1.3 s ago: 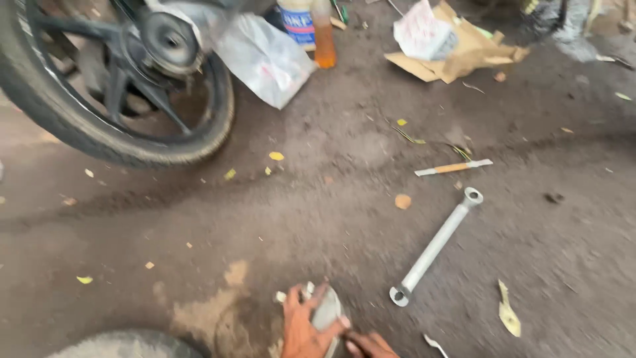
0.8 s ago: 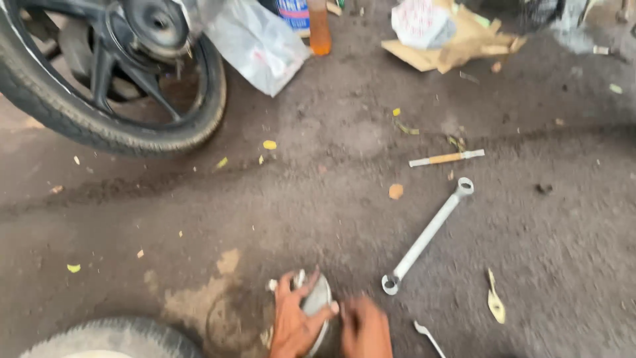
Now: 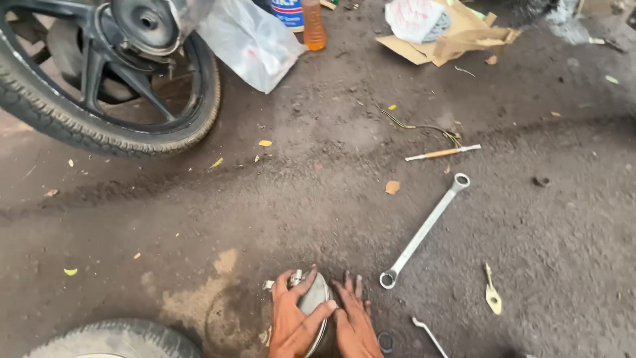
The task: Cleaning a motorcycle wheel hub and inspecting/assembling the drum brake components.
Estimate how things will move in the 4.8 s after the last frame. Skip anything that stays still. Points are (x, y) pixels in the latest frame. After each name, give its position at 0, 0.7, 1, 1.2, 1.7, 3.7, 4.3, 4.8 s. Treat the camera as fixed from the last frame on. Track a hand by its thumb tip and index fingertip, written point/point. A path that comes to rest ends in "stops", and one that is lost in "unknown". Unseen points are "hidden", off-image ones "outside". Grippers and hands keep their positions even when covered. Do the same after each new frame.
round metal drum brake plate: (310, 308) (320, 305) (317, 298) (307, 305) (312, 301) (298, 314) (301, 307) (308, 303)
left hand: (334, 305)/(314, 267) (336, 307)/(319, 271) (335, 302)/(316, 264) (334, 306)/(302, 267) (340, 311)/(320, 276) (319, 299)/(300, 272) (323, 296)/(305, 271) (325, 291)/(308, 264)
right hand: (338, 310)/(337, 282) (335, 308)/(336, 275) (347, 318)/(342, 288) (340, 318)/(336, 287) (344, 312)/(344, 286) (411, 353)/(406, 335) (336, 273)/(332, 263) unknown

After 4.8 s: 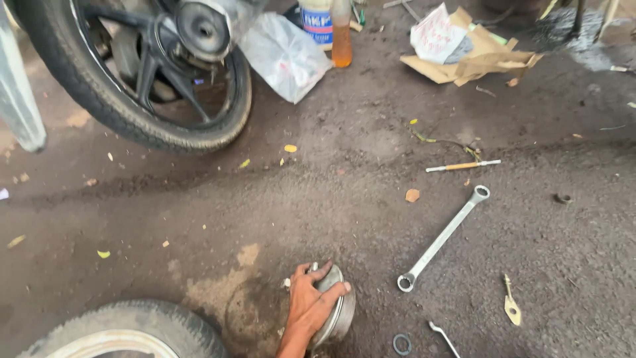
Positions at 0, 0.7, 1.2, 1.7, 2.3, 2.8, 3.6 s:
round metal drum brake plate: (329, 303) (271, 327) (277, 336) (285, 316) (283, 308) (277, 322) (301, 314)
black cleaning rag: (357, 301) (351, 313) (305, 344) (317, 300) (314, 287) (310, 307) hidden
left hand: (346, 291)/(329, 266) (230, 307)/(247, 307) (233, 321)/(250, 325) (282, 298)/(251, 285) (277, 291)/(245, 279) (281, 310)/(268, 276) (299, 310)/(284, 284)

